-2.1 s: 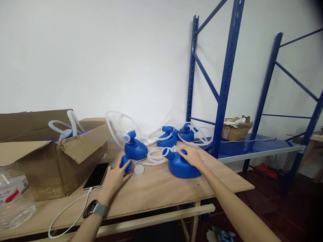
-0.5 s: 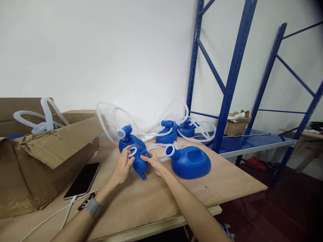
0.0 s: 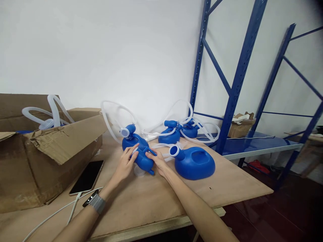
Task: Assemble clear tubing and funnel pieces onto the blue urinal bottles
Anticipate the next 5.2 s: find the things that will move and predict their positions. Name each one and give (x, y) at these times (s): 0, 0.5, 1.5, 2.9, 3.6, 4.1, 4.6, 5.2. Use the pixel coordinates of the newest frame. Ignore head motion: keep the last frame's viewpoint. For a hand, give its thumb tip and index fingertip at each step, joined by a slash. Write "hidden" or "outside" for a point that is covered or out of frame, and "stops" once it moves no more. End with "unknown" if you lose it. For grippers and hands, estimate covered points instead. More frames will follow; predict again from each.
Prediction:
blue funnel cup with handle: (144, 160) (144, 159) (139, 167) (144, 159) (144, 164) (141, 167) (143, 170) (143, 171)
round translucent funnel cap: (139, 171) (139, 171) hidden (133, 154) (135, 160) (130, 168) (131, 172) (131, 175)
left hand: (136, 151)/(139, 144) (137, 150)/(137, 145) (130, 151)/(139, 146) (132, 148)/(134, 146) (138, 162)/(141, 147) (136, 151)/(135, 152) (139, 156)/(139, 154) (137, 161)/(136, 159)
right hand: (146, 153)/(146, 148) (150, 145)/(143, 150) (141, 164)/(138, 158) (146, 154)/(144, 152) (144, 155)/(142, 156) (143, 162)/(142, 158) (145, 159)/(146, 154) (143, 160)/(144, 156)

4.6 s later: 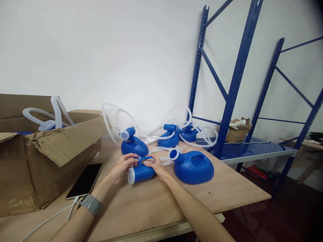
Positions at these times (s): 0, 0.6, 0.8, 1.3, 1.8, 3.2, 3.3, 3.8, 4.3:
blue funnel cup with handle: (142, 173) (142, 174) (140, 174) (140, 174) (141, 173) (145, 173) (146, 167) (136, 155) (130, 156)
round translucent funnel cap: (131, 175) (130, 178) (129, 177) (133, 179) (134, 178) (136, 177) (138, 169) (122, 154) hidden
left hand: (139, 159)/(138, 157) (137, 164)/(136, 162) (137, 163)/(135, 162) (141, 164)/(138, 163) (141, 163)/(139, 163) (132, 149)/(134, 152) (140, 162)/(140, 153) (128, 148)/(130, 147) (122, 148)/(124, 150)
right hand: (144, 162)/(146, 157) (143, 163)/(144, 159) (141, 164)/(143, 151) (136, 170)/(141, 157) (141, 163)/(143, 160) (143, 160)/(145, 161) (149, 155)/(150, 157) (174, 152)/(172, 146) (192, 148)/(191, 143)

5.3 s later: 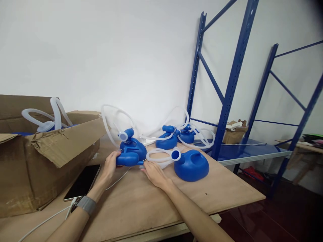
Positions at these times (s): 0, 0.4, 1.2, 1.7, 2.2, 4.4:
blue funnel cup with handle: (128, 159) (128, 158) (135, 161) (135, 160) (124, 155) (113, 173)
round translucent funnel cap: hidden hidden (119, 157) (122, 156) (110, 156) (98, 155)
clear corrugated tube: (158, 159) (160, 158) (161, 159) (160, 157) (159, 151) (145, 190)
left hand: (120, 150)/(124, 151) (121, 151)/(122, 148) (134, 158)/(126, 154) (134, 154)/(128, 154) (121, 148)/(118, 151) (111, 156)/(105, 150)
right hand: (142, 168)/(143, 168) (145, 165)/(144, 164) (141, 172)/(145, 169) (142, 168)/(143, 162) (147, 159)/(145, 159) (154, 153)/(156, 155)

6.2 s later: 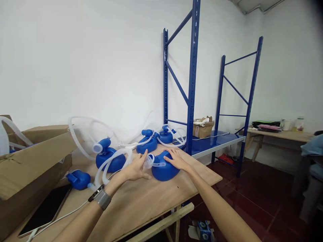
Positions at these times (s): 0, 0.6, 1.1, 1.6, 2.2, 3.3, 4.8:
clear corrugated tube: (114, 166) (119, 166) (130, 177) (134, 176) (123, 181) (102, 184) (122, 177)
blue urinal bottle: (166, 166) (165, 166) (166, 166) (163, 168) (155, 175) (155, 175) (166, 169)
left hand: (149, 171)/(147, 151) (152, 161)/(150, 150) (151, 161)/(152, 159) (148, 158)/(144, 153) (142, 154)/(142, 159) (139, 159)/(140, 161) (122, 158)/(122, 152)
right hand: (163, 156)/(163, 150) (164, 156)/(163, 150) (163, 156)/(163, 151) (156, 159)/(156, 155) (143, 153)/(143, 158) (140, 165)/(146, 163) (154, 157)/(157, 157)

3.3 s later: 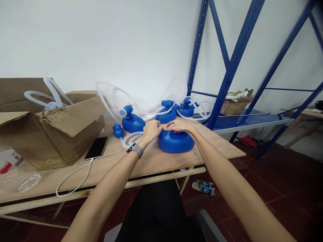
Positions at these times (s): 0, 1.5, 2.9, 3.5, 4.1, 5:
blue funnel cup with handle: (118, 131) (118, 131) (122, 132) (125, 133) (119, 130) (121, 129)
clear corrugated tube: (131, 140) (146, 137) (156, 127) stops
blue urinal bottle: (176, 140) (187, 137) (188, 132) stops
left hand: (161, 125)/(161, 127) (146, 122)/(145, 117) (123, 128)/(113, 122) (127, 130)/(125, 130) (122, 125)/(121, 127) (122, 125)/(122, 126)
right hand: (162, 130)/(167, 130) (176, 125)/(178, 126) (140, 138)/(141, 134) (138, 141)/(138, 135) (144, 134)/(142, 130) (139, 133)/(137, 135)

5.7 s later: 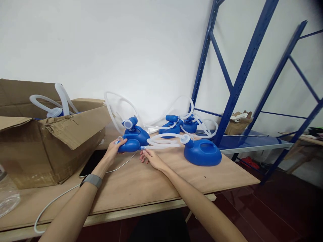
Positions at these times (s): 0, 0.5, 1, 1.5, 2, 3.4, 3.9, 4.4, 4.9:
right hand: (142, 150)/(140, 155) (142, 150)/(142, 155) (141, 153)/(143, 159) (141, 153)/(142, 158) (139, 151)/(140, 158) (145, 145)/(144, 149) (143, 148)/(142, 151) (144, 152)/(143, 154) (143, 154)/(145, 159)

